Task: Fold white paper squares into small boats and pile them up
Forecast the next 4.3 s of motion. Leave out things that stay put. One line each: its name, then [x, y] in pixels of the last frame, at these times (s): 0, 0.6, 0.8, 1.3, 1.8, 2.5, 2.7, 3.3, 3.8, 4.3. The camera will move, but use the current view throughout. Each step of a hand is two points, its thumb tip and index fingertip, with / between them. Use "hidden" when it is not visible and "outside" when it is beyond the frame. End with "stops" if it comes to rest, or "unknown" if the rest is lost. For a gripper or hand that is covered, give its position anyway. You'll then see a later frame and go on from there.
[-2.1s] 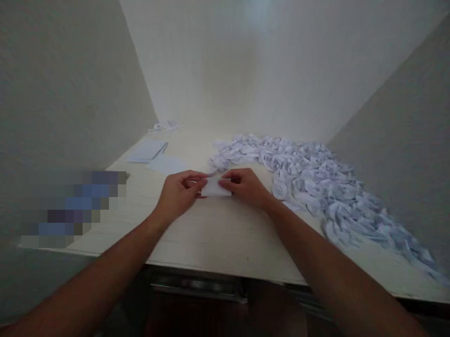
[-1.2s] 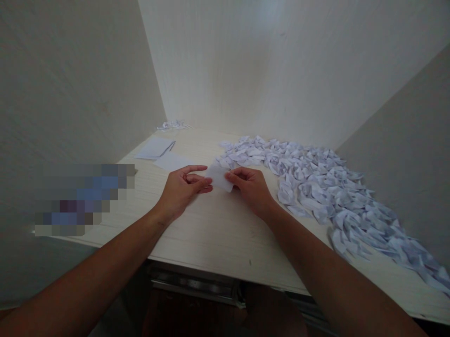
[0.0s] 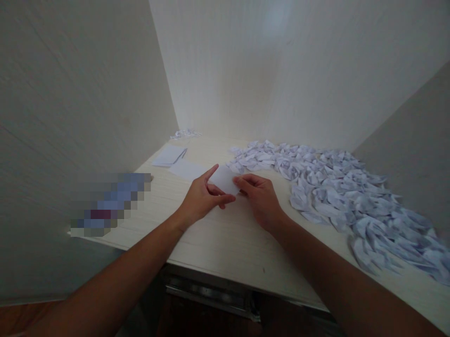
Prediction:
left hand: [237, 199]/[223, 168] [229, 189]/[219, 175] [227, 189]/[218, 183] [228, 193]/[231, 182] [229, 192]/[232, 186] [228, 190]/[229, 189] [225, 184]/[225, 184] [226, 186]/[226, 186] [227, 187]/[222, 183] [227, 187]/[223, 175]
right hand: [234, 178]/[234, 183] [236, 180]/[239, 186] [235, 182]/[239, 187] [239, 184]/[242, 186] [240, 185]/[244, 186] [244, 178]/[244, 171] [234, 191]/[240, 175] [231, 185]/[235, 191] [232, 183]/[237, 191] [230, 187]/[237, 173]

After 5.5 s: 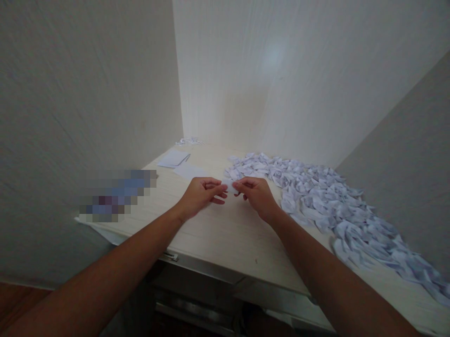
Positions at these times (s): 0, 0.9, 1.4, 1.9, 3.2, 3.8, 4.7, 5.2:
white folded paper: [229, 185] [225, 181] [223, 184] [223, 185] [227, 190] [218, 209] [214, 212] [213, 212]
left hand: [229, 186]/[226, 185] [230, 187]/[224, 193] [233, 193]/[230, 198] [234, 194]/[230, 200] [223, 186]/[226, 177] [217, 201]/[219, 192] [207, 209]/[215, 208] [205, 210]/[212, 209]
right hand: [233, 181]/[233, 189] [231, 182]/[230, 186] [230, 183]/[231, 191] [229, 183]/[230, 193] [227, 187]/[231, 188] [223, 206]/[219, 200] [219, 207]/[213, 205] [219, 207]/[211, 203]

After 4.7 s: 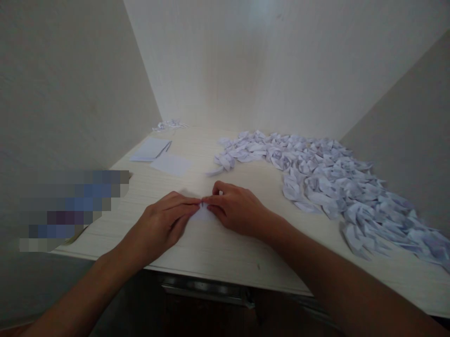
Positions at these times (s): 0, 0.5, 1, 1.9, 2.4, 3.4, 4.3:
left hand: [192, 212]/[203, 209] [191, 213]/[201, 210] [190, 212]/[201, 207] [196, 229]/[204, 212] [196, 231]/[208, 214] [191, 224]/[202, 220] [192, 221]/[200, 216]
right hand: [209, 206]/[202, 202] [210, 205]/[200, 201] [208, 204]/[201, 202] [208, 204]/[202, 201] [206, 206]/[205, 197] [203, 207]/[204, 204] [201, 219]/[194, 221]

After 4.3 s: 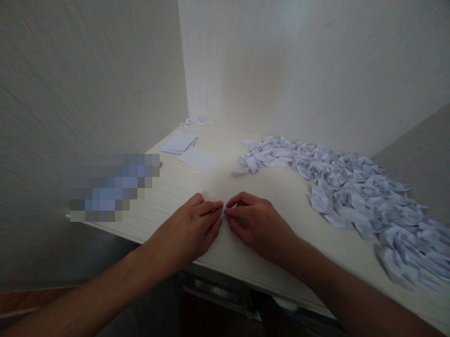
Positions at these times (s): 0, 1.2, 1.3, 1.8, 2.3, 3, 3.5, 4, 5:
white folded paper: [224, 213] [222, 228] [222, 232] [223, 237] [228, 227] [222, 231] [228, 226] [224, 226] outside
left hand: [222, 218]/[227, 214] [223, 239]/[226, 218] [223, 245]/[227, 214] [229, 253]/[225, 219] [230, 251]/[220, 223] [224, 256]/[226, 235] [225, 228]/[223, 221] [225, 221]/[225, 209] unknown
right hand: [229, 217]/[222, 218] [230, 220]/[225, 220] [231, 219]/[227, 221] [242, 239]/[228, 227] [47, 241]/[52, 204] [75, 291]/[90, 268] [235, 239]/[229, 224] [237, 239]/[233, 229] outside

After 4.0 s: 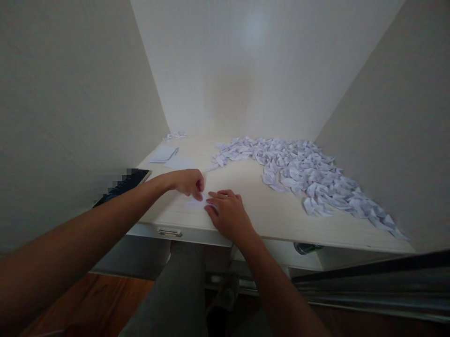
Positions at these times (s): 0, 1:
white folded paper: [199, 202] [181, 272]
left hand: [200, 199]/[199, 192] [187, 295]/[183, 262]
right hand: [207, 207]/[206, 203] [192, 275]/[184, 259]

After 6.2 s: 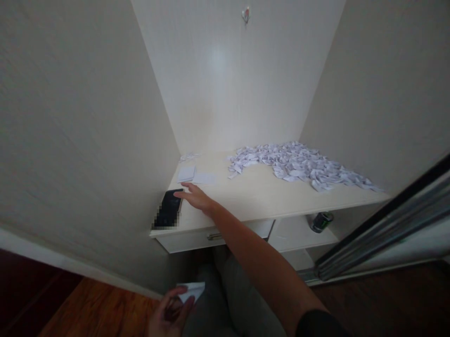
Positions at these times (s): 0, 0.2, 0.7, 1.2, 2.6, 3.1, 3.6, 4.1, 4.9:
white folded paper: [191, 292] [205, 241] [233, 187] stops
left hand: [197, 290]/[188, 285] [208, 245]/[199, 239] [239, 192]/[233, 186] [230, 191]/[235, 188] [230, 188]/[225, 183] [228, 184]/[225, 186] [227, 183]/[226, 187] [231, 191]/[228, 189] [227, 188]/[223, 186]
right hand: [174, 193]/[181, 183] [201, 200]/[199, 202] [237, 187]/[236, 184] [237, 188]/[236, 183] [234, 188]/[233, 188] [233, 187]/[233, 186] [234, 187]/[235, 186] [235, 188]/[233, 187] [239, 184]/[236, 184]

